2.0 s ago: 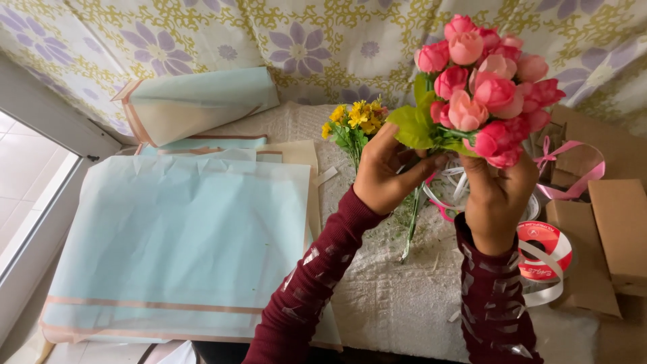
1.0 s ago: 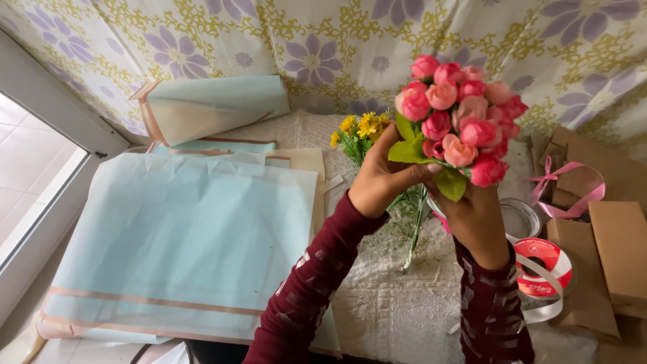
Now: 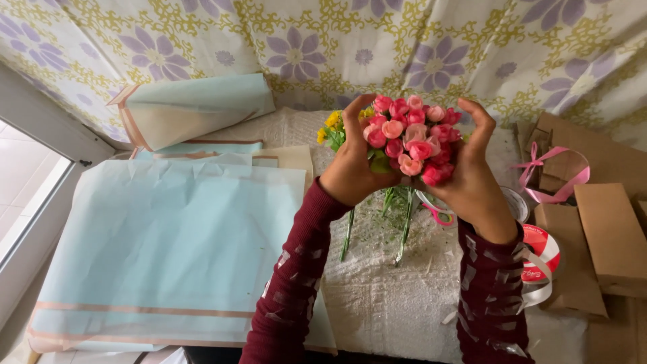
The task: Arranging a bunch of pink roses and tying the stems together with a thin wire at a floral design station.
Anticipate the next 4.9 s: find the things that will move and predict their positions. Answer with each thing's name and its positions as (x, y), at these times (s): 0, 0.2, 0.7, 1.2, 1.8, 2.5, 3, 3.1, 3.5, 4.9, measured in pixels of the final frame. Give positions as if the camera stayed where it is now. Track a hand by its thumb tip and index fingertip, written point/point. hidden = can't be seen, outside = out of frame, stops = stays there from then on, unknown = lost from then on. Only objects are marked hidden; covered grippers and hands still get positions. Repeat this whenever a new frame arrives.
bunch of pink roses: (414, 139) (413, 151) (417, 150) (419, 151) (415, 153) (408, 164) (410, 155) (406, 149) (403, 166) (426, 174)
left hand: (411, 178)/(373, 102) (412, 195)/(393, 108) (419, 183)/(393, 104) (416, 174)/(420, 129) (390, 211)/(369, 97) (422, 197)/(387, 96) (413, 184)/(385, 103) (410, 174)/(384, 103) (411, 219)/(397, 110) (439, 216)/(417, 116)
right hand: (404, 177)/(455, 107) (403, 188)/(442, 109) (416, 199)/(431, 108) (418, 184)/(425, 115) (433, 192)/(435, 116) (395, 160)/(394, 138) (479, 188)/(430, 117) (467, 187)/(433, 112) (387, 179)/(385, 139) (487, 170)/(446, 128)

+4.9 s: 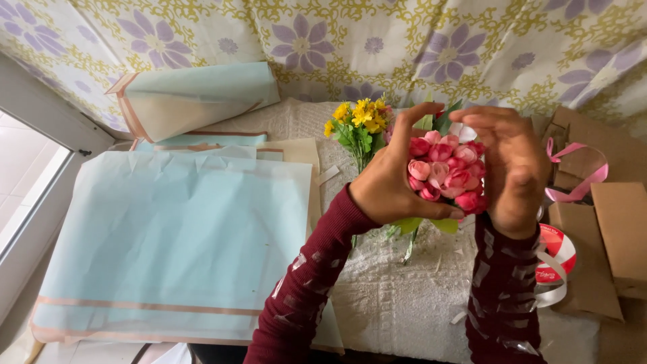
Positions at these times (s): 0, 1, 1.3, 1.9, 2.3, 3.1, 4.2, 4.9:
bunch of pink roses: (446, 171) (447, 149) (433, 166) (470, 140) (440, 147) (434, 169) (439, 166) (439, 173)
left hand: (459, 216)/(438, 109) (463, 207)/(444, 105) (442, 178)/(449, 109) (409, 160)/(431, 84) (419, 166)/(428, 124) (424, 181)/(404, 169) (436, 189)/(433, 155) (446, 180)/(417, 167)
right hand: (518, 170)/(470, 122) (419, 186)/(420, 144) (424, 179)/(428, 140) (446, 173)/(452, 147) (449, 195)/(473, 84) (427, 183)/(445, 155) (440, 193)/(445, 135) (439, 197)/(453, 177)

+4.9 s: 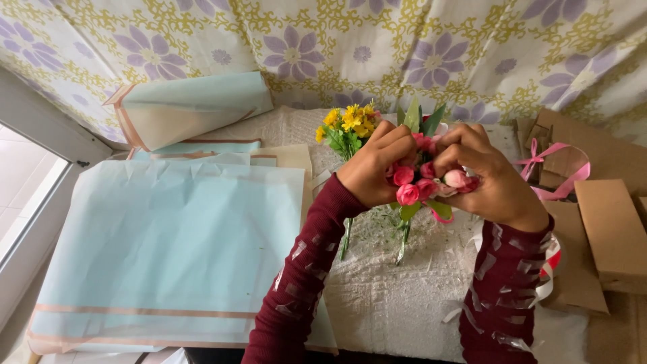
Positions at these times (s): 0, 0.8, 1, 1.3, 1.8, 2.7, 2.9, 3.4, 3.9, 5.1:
bunch of pink roses: (425, 174) (437, 209) (433, 205) (433, 187) (431, 174) (423, 183) (426, 189) (415, 183) (405, 181) (408, 177)
left hand: (431, 180)/(403, 168) (413, 216)/(411, 139) (402, 249)/(431, 185) (442, 199)/(450, 180) (415, 151)/(433, 148) (433, 187)/(440, 151) (432, 190)/(438, 151) (428, 179)/(433, 154) (428, 170)/(429, 164) (411, 235)/(423, 150)
right hand: (427, 197)/(438, 177) (438, 235)/(419, 152) (424, 213)/(413, 165) (454, 174)/(451, 142) (428, 244)/(452, 132) (444, 182)/(446, 160) (448, 188)/(448, 167) (426, 199)/(428, 166) (413, 181)/(423, 171) (427, 179)/(424, 169)

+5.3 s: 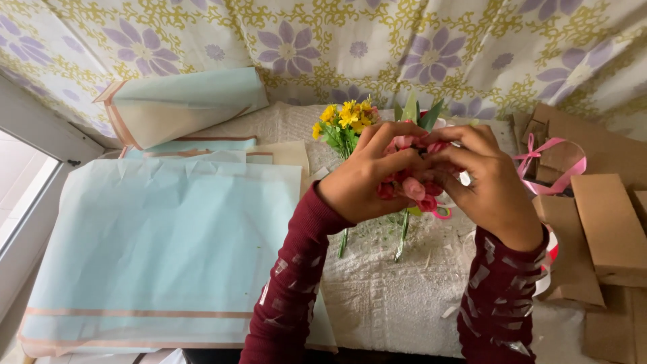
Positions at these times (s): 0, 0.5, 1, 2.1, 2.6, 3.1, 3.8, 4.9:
bunch of pink roses: (414, 173) (412, 169) (414, 168) (412, 157) (411, 159) (410, 161) (417, 160) (418, 148)
left hand: (425, 200)/(423, 171) (420, 193)/(409, 173) (420, 199)/(408, 174) (411, 185)/(391, 169) (415, 182)/(403, 166) (405, 179)/(401, 161) (406, 183)/(405, 155) (404, 175)/(399, 152)
right hand: (429, 170)/(423, 156) (421, 174)/(423, 170) (427, 170)/(430, 164) (421, 171)/(423, 159) (436, 159)/(427, 155) (416, 186)/(417, 163) (419, 176)/(418, 157) (421, 156)/(420, 140)

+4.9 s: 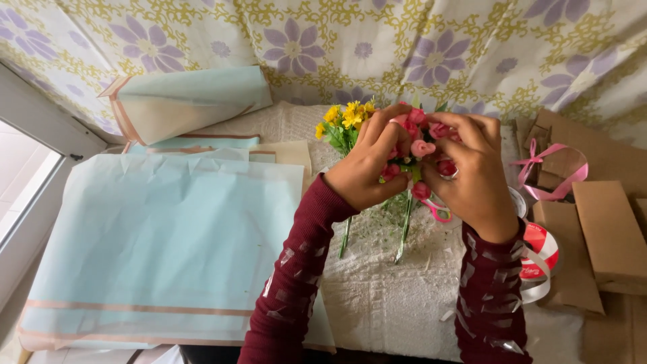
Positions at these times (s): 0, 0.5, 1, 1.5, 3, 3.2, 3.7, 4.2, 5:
bunch of pink roses: (420, 150) (414, 145) (416, 144) (419, 141) (425, 136) (421, 136) stops
left hand: (405, 176)/(401, 153) (404, 171)/(394, 154) (398, 164)/(411, 153) (401, 165)/(411, 151) (419, 162)/(422, 161) (416, 162)/(418, 161) (413, 162)/(416, 164) (413, 161)/(415, 163) (384, 161)/(391, 155)
right hand: (422, 157)/(421, 141) (435, 160)/(436, 160) (427, 160)/(425, 161) (442, 154)/(434, 157) (427, 167)/(431, 160) (430, 167)/(433, 159) (424, 165)/(426, 159) (422, 164)/(426, 157) (486, 136)/(480, 148)

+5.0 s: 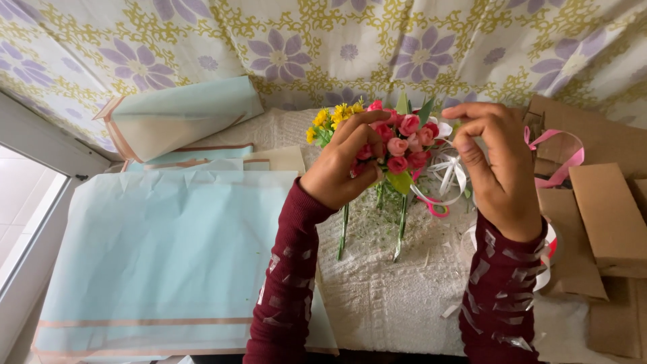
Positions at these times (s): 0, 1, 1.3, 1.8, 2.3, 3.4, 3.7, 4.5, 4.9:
bunch of pink roses: (398, 139) (397, 145) (407, 147) (401, 149) (393, 135) (423, 147) (424, 149) (420, 141) (425, 133)
left hand: (369, 165)/(374, 159) (370, 166)/(369, 163) (407, 201)/(389, 152) (391, 187)/(380, 160) (398, 189)/(357, 98) (430, 188)/(429, 102) (437, 204)/(425, 91) (422, 199)/(412, 97) (428, 157)/(405, 86)
right hand: (461, 135)/(459, 147) (439, 149)/(464, 159) (452, 133)/(475, 148) (460, 115)/(462, 125) (439, 119)/(436, 91) (416, 204)/(417, 106) (426, 194)/(406, 117) (397, 174)/(415, 123) (422, 202)/(438, 99)

